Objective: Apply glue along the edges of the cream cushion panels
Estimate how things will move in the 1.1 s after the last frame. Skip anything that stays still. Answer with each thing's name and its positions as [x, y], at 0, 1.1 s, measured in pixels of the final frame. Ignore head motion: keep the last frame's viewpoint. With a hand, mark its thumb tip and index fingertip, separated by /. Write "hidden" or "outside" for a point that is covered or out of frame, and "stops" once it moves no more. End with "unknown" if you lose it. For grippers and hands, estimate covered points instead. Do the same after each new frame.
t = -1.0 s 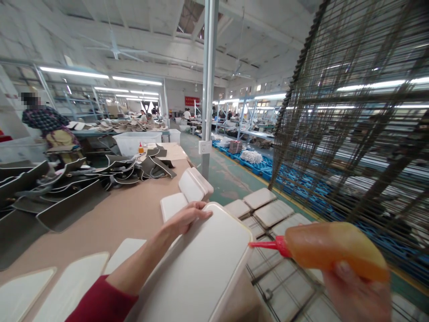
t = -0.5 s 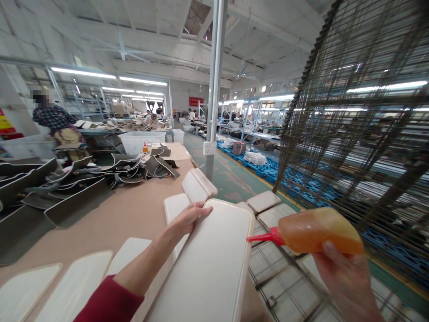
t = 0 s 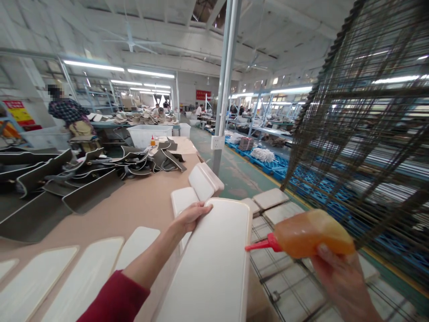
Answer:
cream cushion panel: [211, 267] [204, 297]
amber glue bottle with red nozzle: [308, 235] [281, 259]
left hand: [216, 208]/[214, 210] [200, 226]/[203, 227]
right hand: [315, 240]/[321, 225] [288, 264]/[290, 239]

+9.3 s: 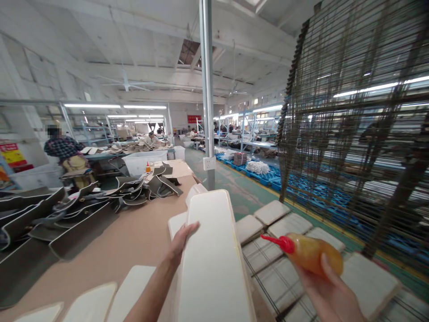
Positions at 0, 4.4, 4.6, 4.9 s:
cream cushion panel: [213, 264] [223, 248] [216, 256] [216, 267]
amber glue bottle with red nozzle: [310, 254] hidden hidden [341, 248]
left hand: [199, 224]/[202, 221] [233, 223]/[236, 219] [227, 232]/[236, 226] [226, 241]/[240, 236]

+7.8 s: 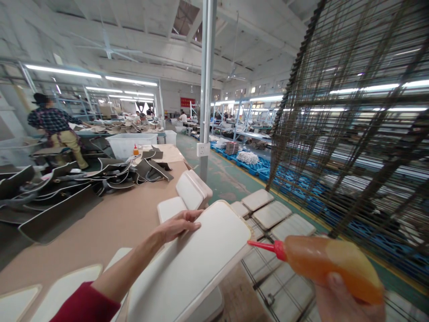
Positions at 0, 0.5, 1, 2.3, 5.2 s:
cream cushion panel: [191, 266] [193, 266] [192, 267] [192, 276] [199, 253]
amber glue bottle with red nozzle: [327, 262] [319, 257] [316, 257] [301, 259] hidden
left hand: [201, 228]/[212, 216] [201, 229]/[213, 217] [200, 229]/[211, 218] [205, 218]/[212, 212] [200, 209]/[201, 207]
right hand: [327, 265]/[341, 253] [317, 263]/[334, 252] [311, 257]/[328, 247] [303, 263]/[311, 246] unknown

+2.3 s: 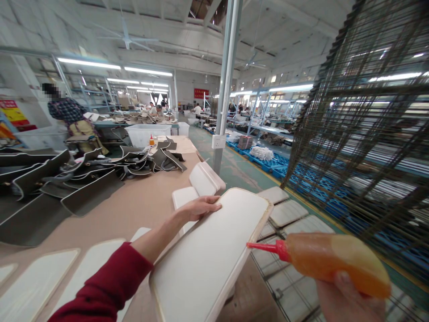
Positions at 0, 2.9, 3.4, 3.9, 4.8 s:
cream cushion panel: [209, 259] [214, 240] [214, 225] [227, 214] [283, 238]
amber glue bottle with red nozzle: [330, 259] hidden hidden hidden [384, 238]
left hand: [222, 208]/[228, 203] [216, 199]/[217, 197] [206, 193]/[205, 193] [210, 187]/[208, 185] [268, 210]/[276, 195]

